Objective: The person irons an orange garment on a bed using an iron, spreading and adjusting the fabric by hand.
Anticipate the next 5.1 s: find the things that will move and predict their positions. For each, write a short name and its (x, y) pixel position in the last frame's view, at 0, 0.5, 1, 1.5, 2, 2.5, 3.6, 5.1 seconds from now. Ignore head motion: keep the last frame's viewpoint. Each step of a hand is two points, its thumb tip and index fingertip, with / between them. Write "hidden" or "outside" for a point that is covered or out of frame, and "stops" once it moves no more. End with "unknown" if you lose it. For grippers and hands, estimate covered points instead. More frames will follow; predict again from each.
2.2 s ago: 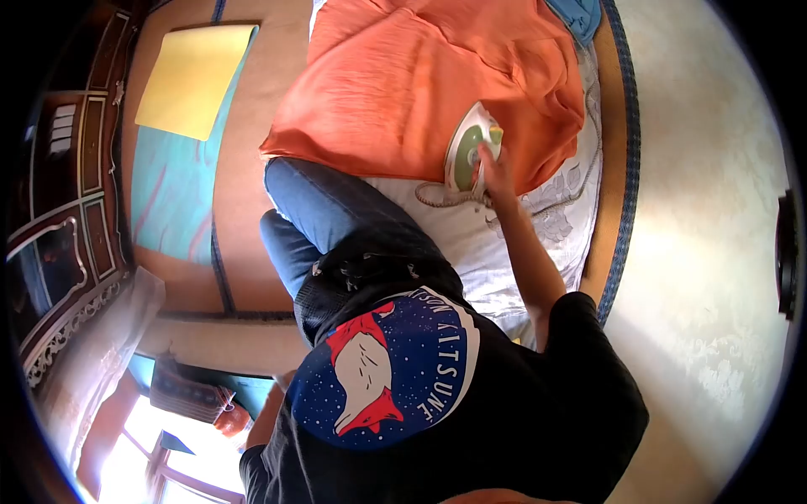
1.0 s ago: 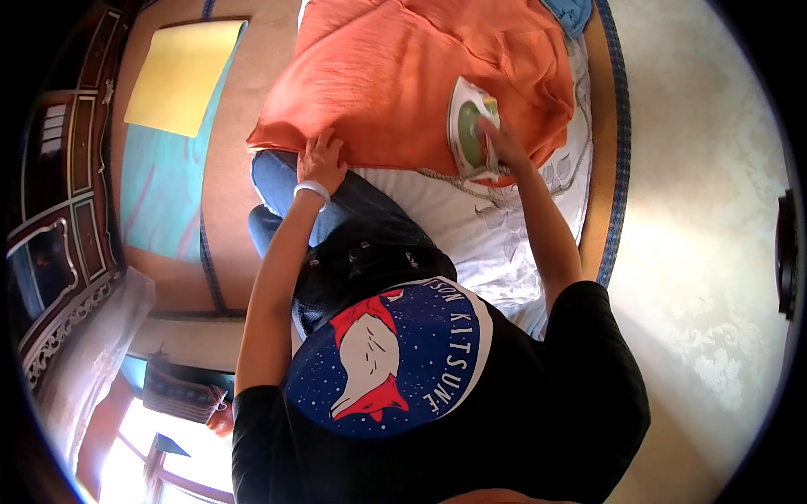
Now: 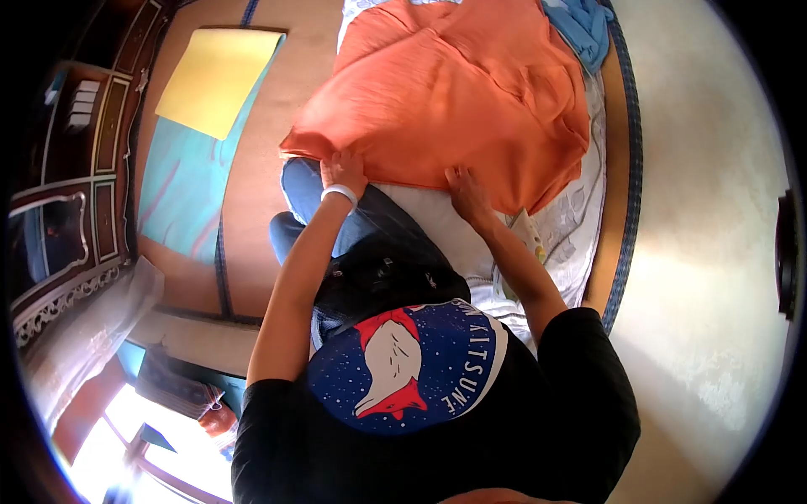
orange garment: (448, 101) (463, 89) (474, 108) (474, 99) (484, 76) (480, 91) (459, 80) (458, 89)
left hand: (361, 177)/(357, 153) (377, 174)/(383, 165) (400, 211)/(405, 206) (405, 182)/(406, 177) (418, 112)/(405, 92) (377, 65)/(389, 68) (353, 30)/(346, 26) (374, 31)/(370, 12)
right hand: (451, 189)/(452, 173) (550, 173)/(545, 158) (563, 188)/(558, 181) (537, 190)/(537, 176) (462, 123)/(460, 125) (450, 182)/(442, 167) (416, 161)/(408, 159) (487, 86)/(492, 71)

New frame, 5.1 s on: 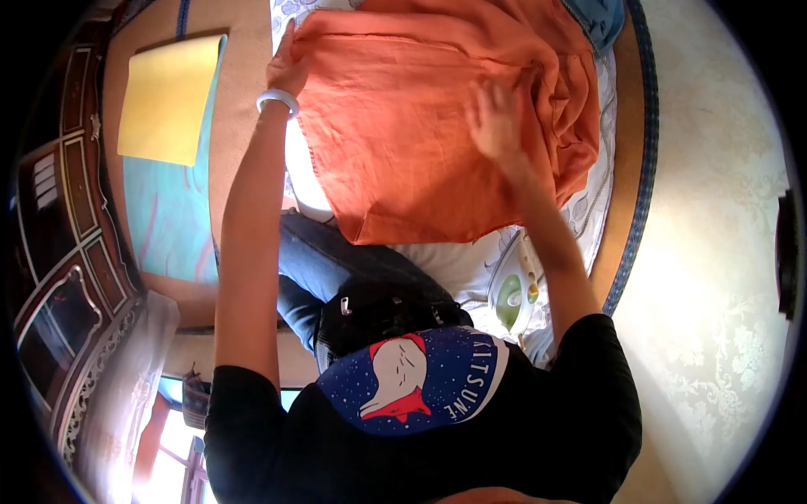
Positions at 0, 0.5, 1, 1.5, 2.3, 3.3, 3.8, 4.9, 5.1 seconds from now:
white and green iron: (513, 287) (513, 287) (513, 287) (513, 287) (513, 287) (511, 299) (500, 294) (461, 286) (462, 286)
orange garment: (435, 120) (462, 165) (468, 265) (464, 294) (459, 310) (404, 421) stops
left hand: (310, 50)/(298, 25) (372, 144)/(359, 112) (405, 282)/(403, 249) (401, 259)/(406, 246) (390, 267)/(387, 259) (392, 274)/(384, 261) (391, 276)/(382, 265) stops
right hand: (473, 106)/(479, 85) (387, 261)/(381, 248) (523, 292)/(541, 279) (525, 274)/(530, 260) (504, 228)/(504, 225) (529, 313)/(517, 315) (513, 312)/(505, 316) (467, 312)/(465, 313) (467, 314)/(469, 315)

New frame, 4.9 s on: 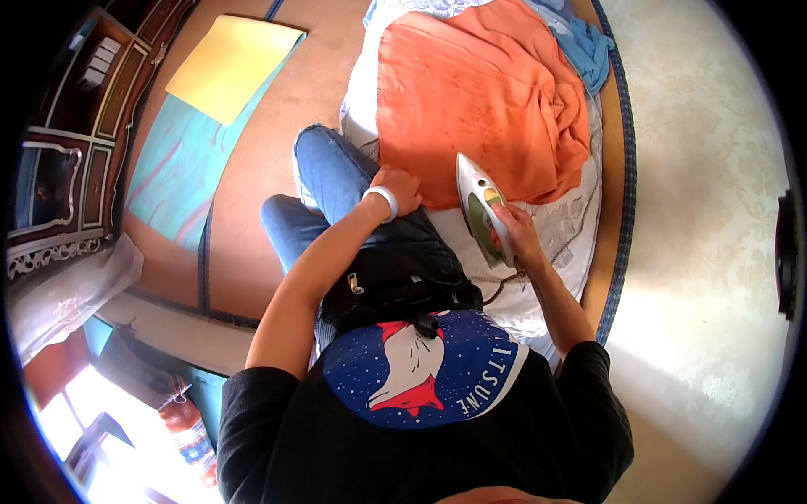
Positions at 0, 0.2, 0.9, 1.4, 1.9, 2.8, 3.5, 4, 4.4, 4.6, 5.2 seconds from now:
white and green iron: (484, 212) (482, 218) (501, 246) (523, 256) (530, 258) (492, 155) (502, 135) (495, 104) (487, 98) (480, 95) (444, 78)
left hand: (417, 194)/(409, 190) (417, 196)/(408, 191) (410, 201)/(407, 198) (411, 201)/(407, 198) (413, 200)/(408, 194) (426, 176)/(423, 145) (416, 176)/(415, 135) (412, 176)/(412, 134) (413, 170)/(410, 134) (414, 164)/(409, 135) (411, 156)/(404, 138)
right hand: (497, 205)/(492, 222) (496, 216)/(493, 233) (497, 267)/(505, 268) (522, 266)/(524, 279) (538, 259)/(533, 271) (505, 141)/(501, 146) (514, 114)/(509, 122) (504, 81)/(500, 89) (496, 75)/(493, 83) (489, 73)/(486, 81) (450, 52)/(447, 61)

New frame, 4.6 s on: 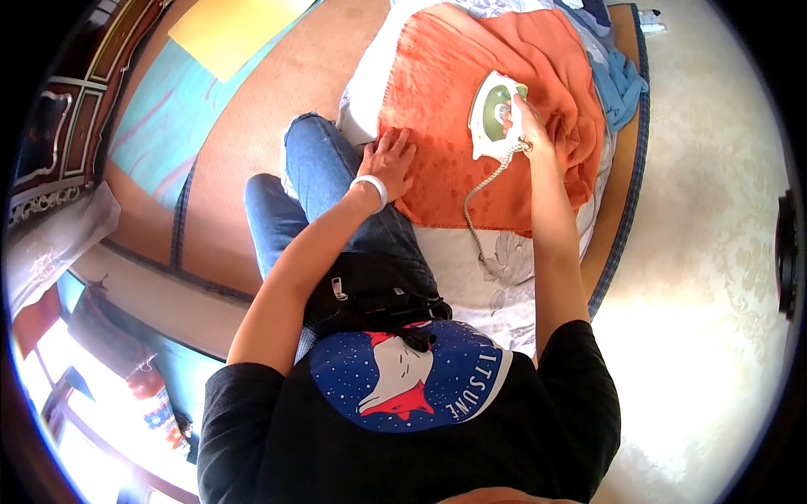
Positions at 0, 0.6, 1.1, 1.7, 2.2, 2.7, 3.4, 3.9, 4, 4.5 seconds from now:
white and green iron: (498, 115) (464, 88) (434, 68) (479, 100) (513, 128) (490, 104) (493, 169) (489, 207) (487, 207) (457, 214)
left hand: (410, 179)/(412, 145) (409, 169)/(405, 147) (407, 170)/(405, 147) (407, 172)/(406, 145) (407, 174)/(406, 145) (404, 175)/(405, 146) (440, 206)/(453, 180) (448, 266)/(447, 253) (426, 235)/(424, 216) (412, 224)/(398, 213)
right hand: (515, 96)/(509, 103) (479, 64)/(473, 72) (444, 38)/(441, 48) (489, 74)/(487, 82) (530, 108)/(524, 115) (503, 79)/(498, 88) (509, 160)/(503, 163) (500, 213)/(498, 205) (496, 215)/(492, 207) (469, 222)/(467, 213)

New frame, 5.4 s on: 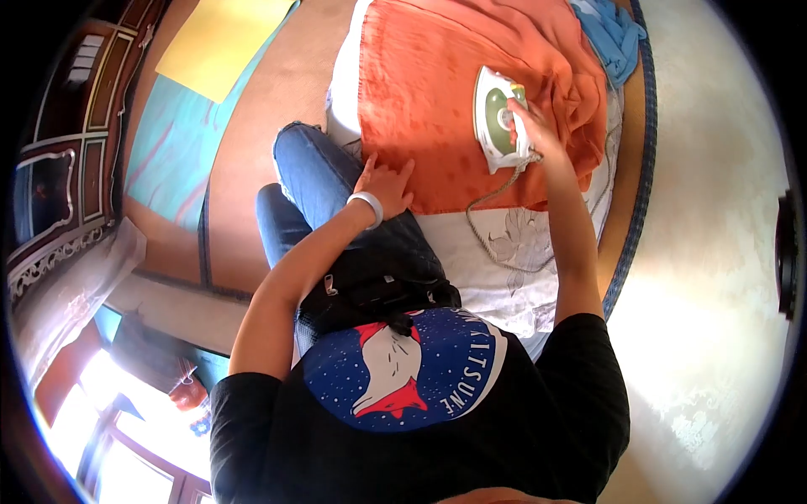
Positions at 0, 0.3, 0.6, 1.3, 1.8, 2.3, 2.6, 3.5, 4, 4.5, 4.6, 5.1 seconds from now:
white and green iron: (502, 120) (501, 87) (499, 89) (507, 98) (507, 98) (507, 98) (507, 98) (457, 193) (426, 212) (468, 204) (456, 208) (433, 198)
left hand: (408, 194)/(408, 161) (406, 189)/(409, 153) (409, 187)/(410, 155) (367, 210)/(350, 204) (385, 203)/(359, 187) (373, 196)/(370, 189) (370, 201)/(365, 199) (361, 205)/(359, 201) stops
right hand: (511, 101)/(508, 109) (509, 72)/(508, 79) (512, 79)/(509, 84) (484, 242)/(482, 219) (486, 262)/(480, 225) (562, 234)/(562, 233) (534, 97)/(545, 87) (485, 198)/(473, 178) (453, 220)/(440, 202) (495, 211)/(480, 192) (483, 214)/(469, 196) (446, 203)/(448, 183)

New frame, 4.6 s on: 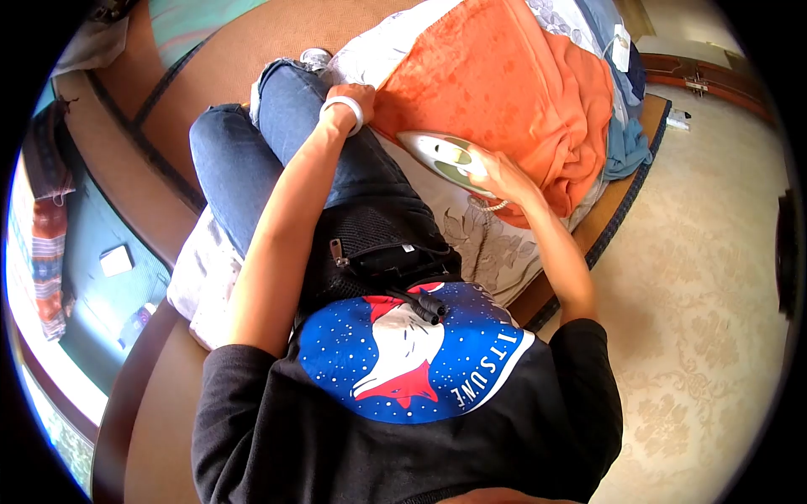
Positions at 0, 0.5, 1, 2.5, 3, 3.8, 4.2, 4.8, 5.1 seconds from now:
white and green iron: (448, 159) (438, 135) (454, 102) (456, 92) (449, 118) (483, 65) (488, 49) (520, 133) (547, 231)
orange garment: (504, 105) (504, 103) (502, 104) (502, 100) (501, 98) (503, 97) (503, 95) (499, 88) (500, 102)
left hand: (365, 102)/(362, 102) (364, 102)/(362, 102) (364, 100)/(364, 97) (366, 102)/(367, 100) (368, 100)/(368, 99) (368, 102)/(367, 101) (364, 105)/(365, 101) (369, 102)/(367, 99) (421, 138)/(432, 121)
right hand: (473, 175)/(470, 153) (451, 141)/(461, 129) (459, 102)/(470, 98) (464, 80)/(469, 87) (460, 112)/(465, 114) (488, 51)/(493, 58) (495, 34)/(495, 42) (533, 127)/(533, 130) (558, 234)/(558, 227)

